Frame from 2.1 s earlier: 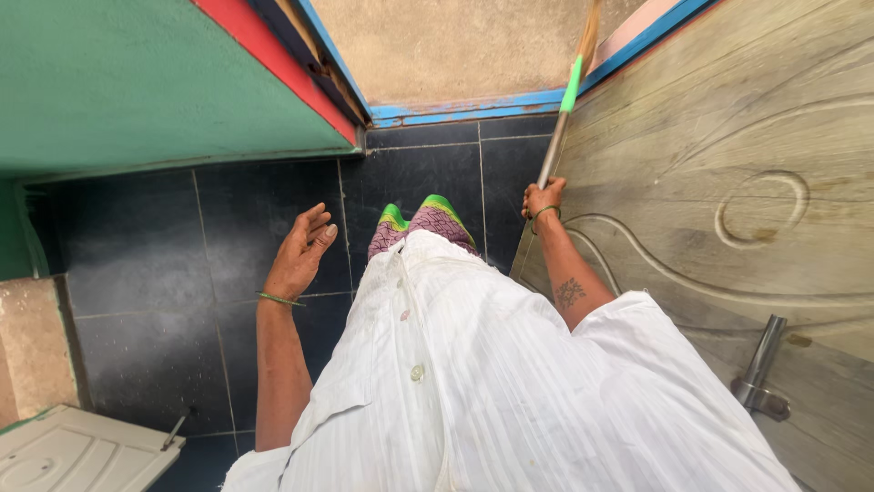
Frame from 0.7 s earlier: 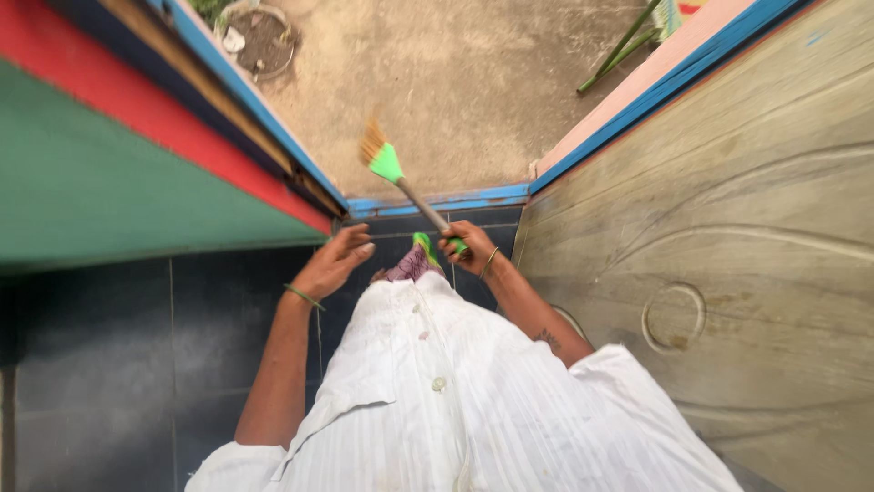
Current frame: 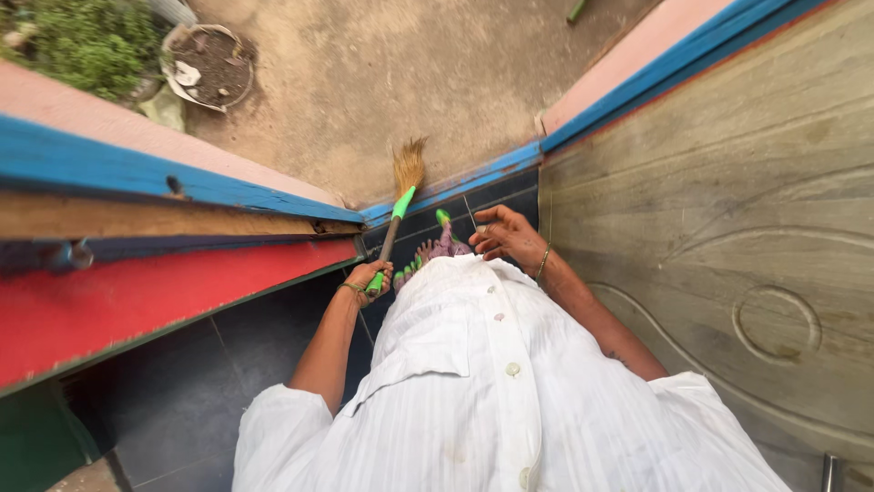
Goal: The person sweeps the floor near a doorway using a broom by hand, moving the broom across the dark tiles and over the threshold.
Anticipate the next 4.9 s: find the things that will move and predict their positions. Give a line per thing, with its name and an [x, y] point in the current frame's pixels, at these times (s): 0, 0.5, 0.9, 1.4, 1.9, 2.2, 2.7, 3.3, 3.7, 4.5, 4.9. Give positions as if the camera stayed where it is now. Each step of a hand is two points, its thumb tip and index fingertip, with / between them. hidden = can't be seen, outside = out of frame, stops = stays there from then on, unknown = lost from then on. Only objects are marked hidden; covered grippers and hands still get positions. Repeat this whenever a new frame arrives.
grass broom with green and metal handle: [399, 212] [361, 161] [420, 212] [421, 138] [463, 154] [363, 133] [451, 219] [351, 204] [409, 150] [428, 139] [422, 222]
left hand: [390, 261]/[392, 265] [382, 263]/[378, 265] [400, 274]/[393, 285] [420, 227]/[413, 230] [445, 206]/[443, 213] [398, 202]/[395, 210] [429, 266]/[427, 274] [413, 237]/[417, 245] [414, 205]/[415, 213] [431, 207]/[431, 211] [448, 217]/[442, 224]
right hand: [482, 229]/[477, 221] [548, 178]/[544, 168] [594, 172]/[592, 156] [637, 189]/[638, 174] [639, 193]/[642, 178] [639, 168]/[654, 150] [607, 137]/[584, 146] [596, 186]/[580, 185] [591, 193]/[579, 189] [612, 201]/[601, 194] [607, 213]/[595, 207]

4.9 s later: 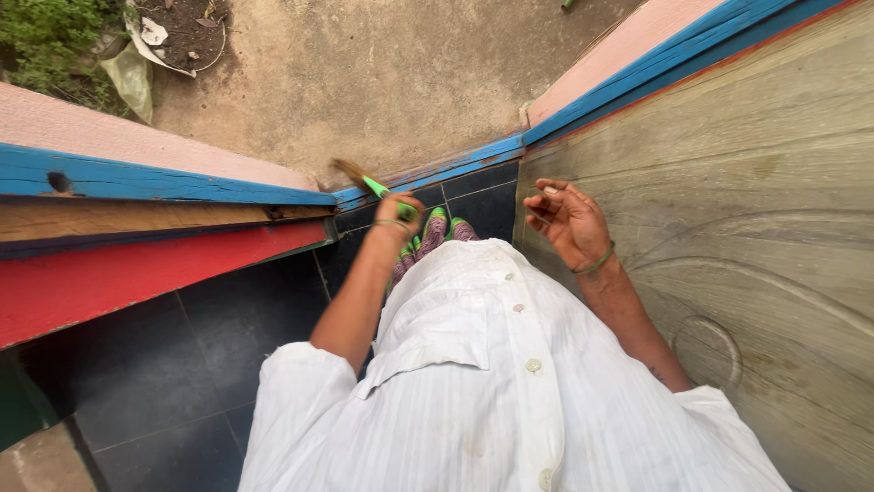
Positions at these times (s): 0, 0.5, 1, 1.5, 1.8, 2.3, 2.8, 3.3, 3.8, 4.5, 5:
grass broom with green and metal handle: [382, 193] [408, 98] [480, 206] [451, 109] [476, 183] [431, 141] [507, 111] [445, 62] [384, 249] [419, 193] [429, 241]
left hand: [409, 189]/[403, 196] [424, 189]/[433, 197] [454, 213]/[466, 223] [447, 211]/[454, 197] [297, 195]/[309, 183] [247, 199]/[255, 188] [257, 108]/[263, 96] [248, 252]/[250, 238] [222, 375]/[225, 362] [225, 387]/[226, 375] [244, 361]/[246, 347]
right hand: [554, 192]/[544, 185] [477, 187]/[464, 189] [463, 212]/[460, 219] [475, 184]/[472, 190] [478, 234]/[478, 236] [444, 196]/[446, 199] [486, 146]/[492, 149] [477, 170]/[485, 145] [434, 277]/[435, 281] [456, 265]/[460, 243] [481, 255]/[480, 255]

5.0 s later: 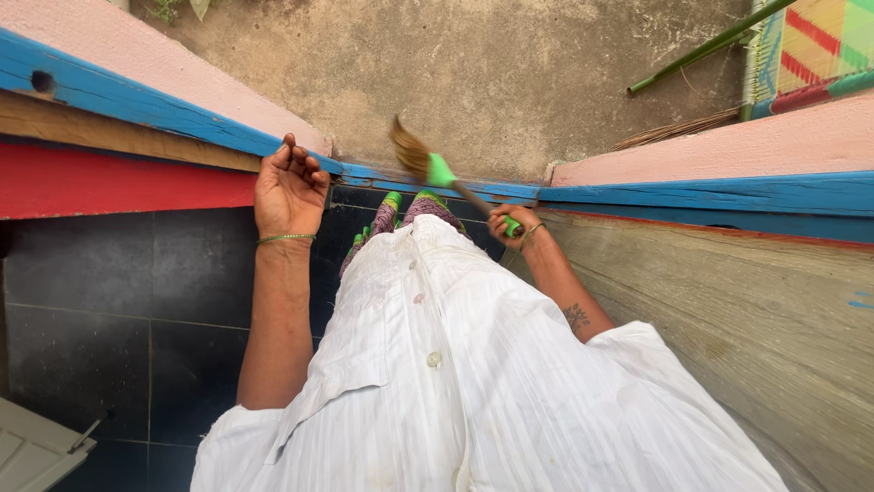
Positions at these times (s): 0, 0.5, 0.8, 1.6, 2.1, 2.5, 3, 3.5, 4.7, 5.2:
grass broom with green and metal handle: [449, 180] [594, 133] [501, 188] [441, 162] [427, 135] [516, 142] [535, 161] [372, 141] [410, 158] [536, 101]
left hand: [280, 148]/[288, 137] [280, 146]/[288, 138] [285, 147]/[293, 138] [259, 152]/[267, 144] [276, 144]/[284, 134] [272, 127]/[280, 119] [274, 134]/[281, 127] [279, 137]/[287, 131] [257, 153]/[264, 145] [299, 79]/[307, 73]
right hand: [487, 213]/[486, 213] [551, 191]/[566, 186] [485, 212]/[481, 215] [457, 214]/[462, 210] [460, 207]/[462, 202] [518, 182]/[519, 185] [496, 187]/[496, 189] [430, 212]/[427, 195] [444, 201]/[446, 203] [511, 169]/[522, 160]

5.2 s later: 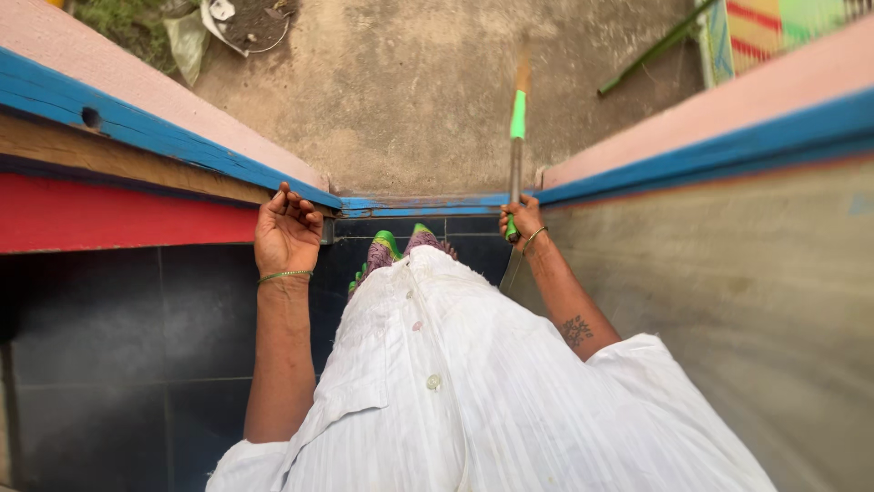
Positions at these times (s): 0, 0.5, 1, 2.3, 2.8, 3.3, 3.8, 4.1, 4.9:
grass broom with green and metal handle: [518, 134] [438, 159] [531, 213] [534, 203] [423, 240] [450, 268] [531, 229] [451, 274] [454, 296]
left hand: [277, 194]/[283, 186] [310, 138]/[316, 132] [291, 174]/[299, 169] [277, 253]/[283, 247] [285, 272]/[291, 264] [260, 294]/[265, 289] [255, 293]/[260, 286] [229, 312]/[232, 307] [102, 444]/[103, 439]
right hand: [506, 206]/[516, 193] [469, 223]/[466, 211] [498, 263]/[511, 250] [506, 273]/[526, 260] [461, 318]/[467, 297] [472, 299]/[477, 301] [506, 279]/[507, 281] [454, 305]/[455, 308] [431, 368]/[448, 352]

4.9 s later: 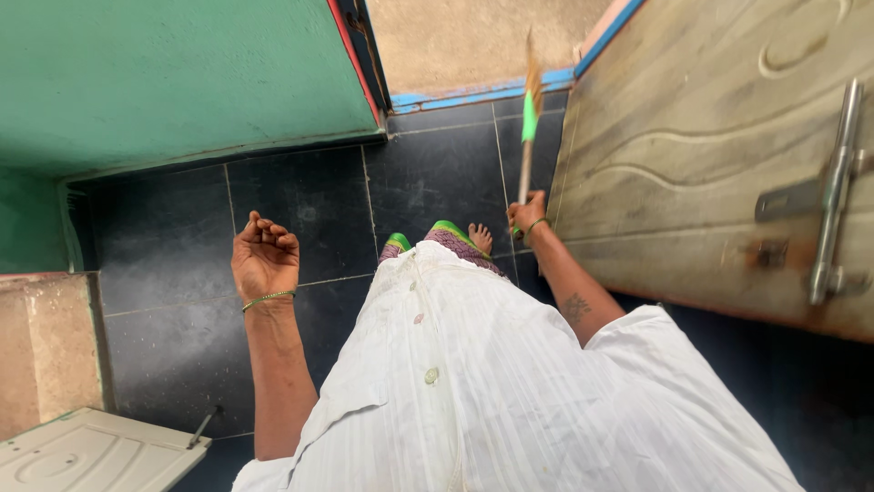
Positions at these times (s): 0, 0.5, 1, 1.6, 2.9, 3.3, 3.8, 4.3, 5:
grass broom with green and metal handle: [529, 135] [433, 249] [536, 170] [424, 208] [495, 227] [408, 205] [497, 179] [501, 224] [310, 282]
left hand: [251, 221]/[252, 216] [266, 248]/[270, 243] [267, 275]/[270, 270] [286, 284]/[288, 278] [285, 303]/[286, 297] [272, 305]/[273, 299] [259, 316]/[261, 309] [260, 325]/[262, 318] [353, 327]/[368, 319]
right hand: [509, 210]/[524, 196] [480, 268]/[482, 271] [526, 247]/[539, 236] [476, 282]/[477, 263] [479, 259]/[482, 262] [452, 287]/[452, 286] [503, 236]/[505, 239] [478, 257]/[478, 260] [352, 355]/[363, 365]

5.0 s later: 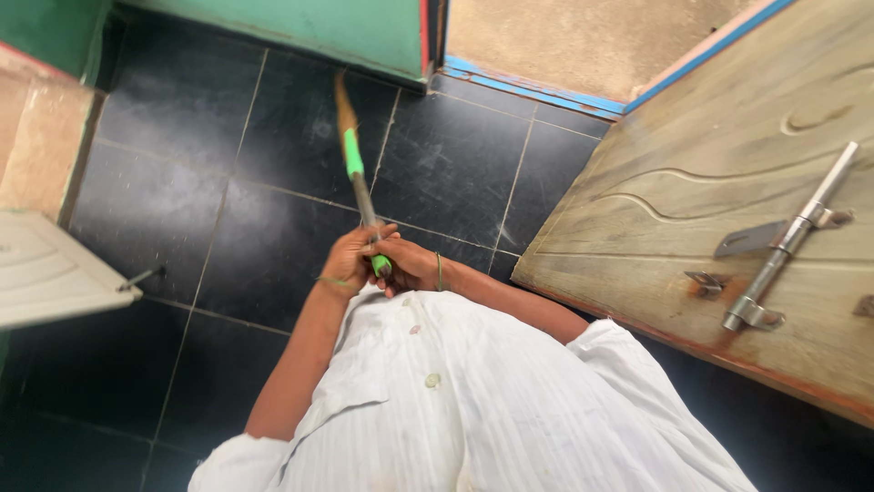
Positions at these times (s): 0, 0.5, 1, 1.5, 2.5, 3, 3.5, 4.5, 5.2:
grass broom with green and metal handle: [355, 169] [272, 274] [387, 169] [332, 253] [413, 236] [485, 192] [499, 280] [488, 239] [548, 165]
left hand: [374, 228]/[386, 229] [280, 292]/[286, 291] [359, 229]/[363, 234] [356, 257]/[353, 262] [409, 253]/[405, 255] [429, 245]/[440, 248] [461, 271]/[459, 284] [365, 114]/[377, 115] [370, 109]/[379, 108]
right hand: [367, 247]/[371, 262] [457, 197]/[452, 203] [477, 184]/[468, 183] [508, 233]/[501, 231] [624, 278]/[566, 244] [494, 266]/[462, 261] [466, 264]/[450, 263] [456, 258]/[451, 255] [505, 219]/[499, 217]

